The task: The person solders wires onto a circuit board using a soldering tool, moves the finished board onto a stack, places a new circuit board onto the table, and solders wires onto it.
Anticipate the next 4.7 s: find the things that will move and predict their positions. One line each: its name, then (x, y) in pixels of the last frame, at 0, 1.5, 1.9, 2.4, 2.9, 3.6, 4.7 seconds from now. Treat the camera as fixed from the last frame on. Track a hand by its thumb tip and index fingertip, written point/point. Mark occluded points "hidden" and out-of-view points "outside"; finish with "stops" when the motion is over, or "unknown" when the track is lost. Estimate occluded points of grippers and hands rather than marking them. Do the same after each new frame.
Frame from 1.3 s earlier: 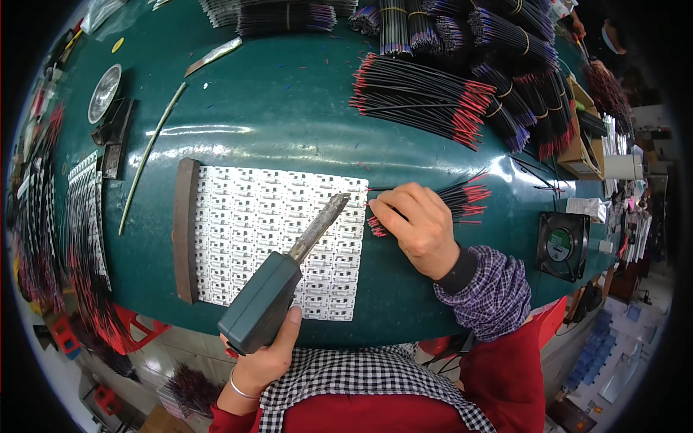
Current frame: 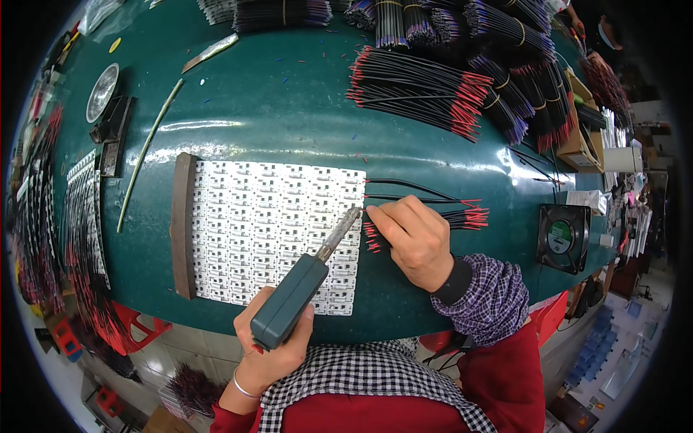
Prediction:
dark green soldering gun: (298, 289) (271, 294) (298, 289) (298, 288) (278, 291) (290, 300) (294, 301)
small bunch of red-tipped black wires: (428, 224) (429, 237) (429, 225) (429, 222) (429, 224) (425, 239) (427, 241)
left hand: (306, 311)/(303, 303) (290, 322)/(274, 297) (309, 313)/(304, 300) (308, 310)/(304, 301) (298, 319)/(287, 297) (302, 321)/(297, 309) (305, 324)/(301, 318)
right hand: (385, 231)/(376, 210) (389, 238)/(378, 211) (388, 227)/(375, 211) (386, 228)/(378, 213) (386, 230)/(378, 215) (384, 243)/(377, 228) (390, 243)/(372, 225)

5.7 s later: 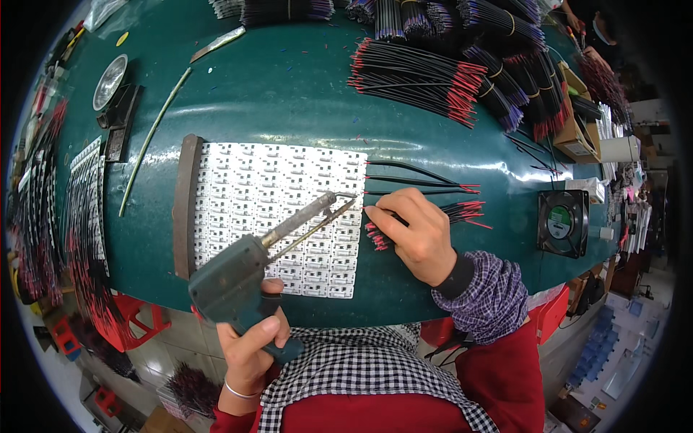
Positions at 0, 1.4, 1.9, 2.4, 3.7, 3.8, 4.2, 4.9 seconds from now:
dark green soldering gun: (244, 274) (296, 294) (291, 297) (297, 299) (291, 300) (291, 299) (301, 295) (274, 303)
small bunch of red-tipped black wires: (428, 220) (421, 235) (422, 236) (423, 234) (422, 236) (422, 237) (419, 238) (419, 245)
left hand: (271, 317)/(260, 277) (314, 325)/(304, 310) (308, 332)/(298, 306) (311, 327)/(303, 313) (308, 327)/(301, 314) (308, 327)/(302, 314) (313, 323)/(306, 309) (300, 333)/(296, 326)
right hand: (385, 227)/(374, 212) (384, 242)/(370, 222) (379, 241)/(371, 222) (379, 240)/(370, 223) (376, 241)/(371, 224) (377, 241)/(371, 224) (377, 243)/(371, 221) (379, 254)/(370, 231)

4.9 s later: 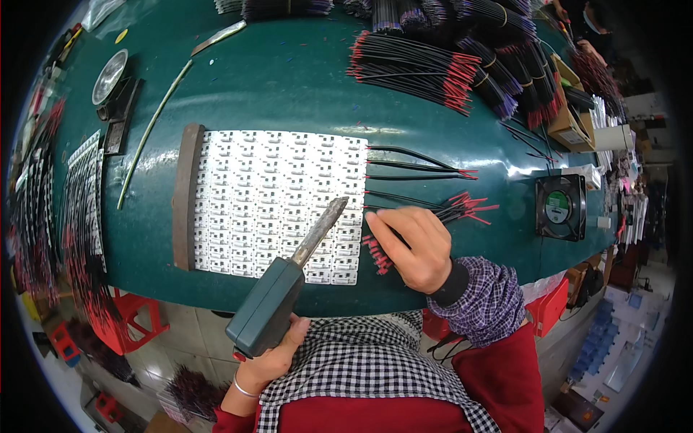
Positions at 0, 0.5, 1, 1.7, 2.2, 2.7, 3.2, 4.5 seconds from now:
dark green soldering gun: (277, 292) (286, 298) (300, 297) (298, 300) (286, 303) (279, 304) (293, 307) (298, 308)
small bunch of red-tipped black wires: (424, 228) (424, 234) (423, 235) (425, 227) (426, 229) (427, 244) stops
left hand: (304, 323)/(300, 316) (306, 324)/(296, 311) (310, 327)/(302, 310) (308, 327)/(302, 312) (304, 328)/(295, 314) (300, 336)/(286, 304) (306, 334)/(299, 317) (307, 338)/(301, 326)
right hand: (384, 239)/(375, 215) (385, 243)/(372, 219) (379, 242)/(372, 223) (384, 238)/(375, 221) (383, 239)/(375, 222) (385, 249)/(373, 215) (384, 255)/(374, 231) (385, 246)/(375, 234)

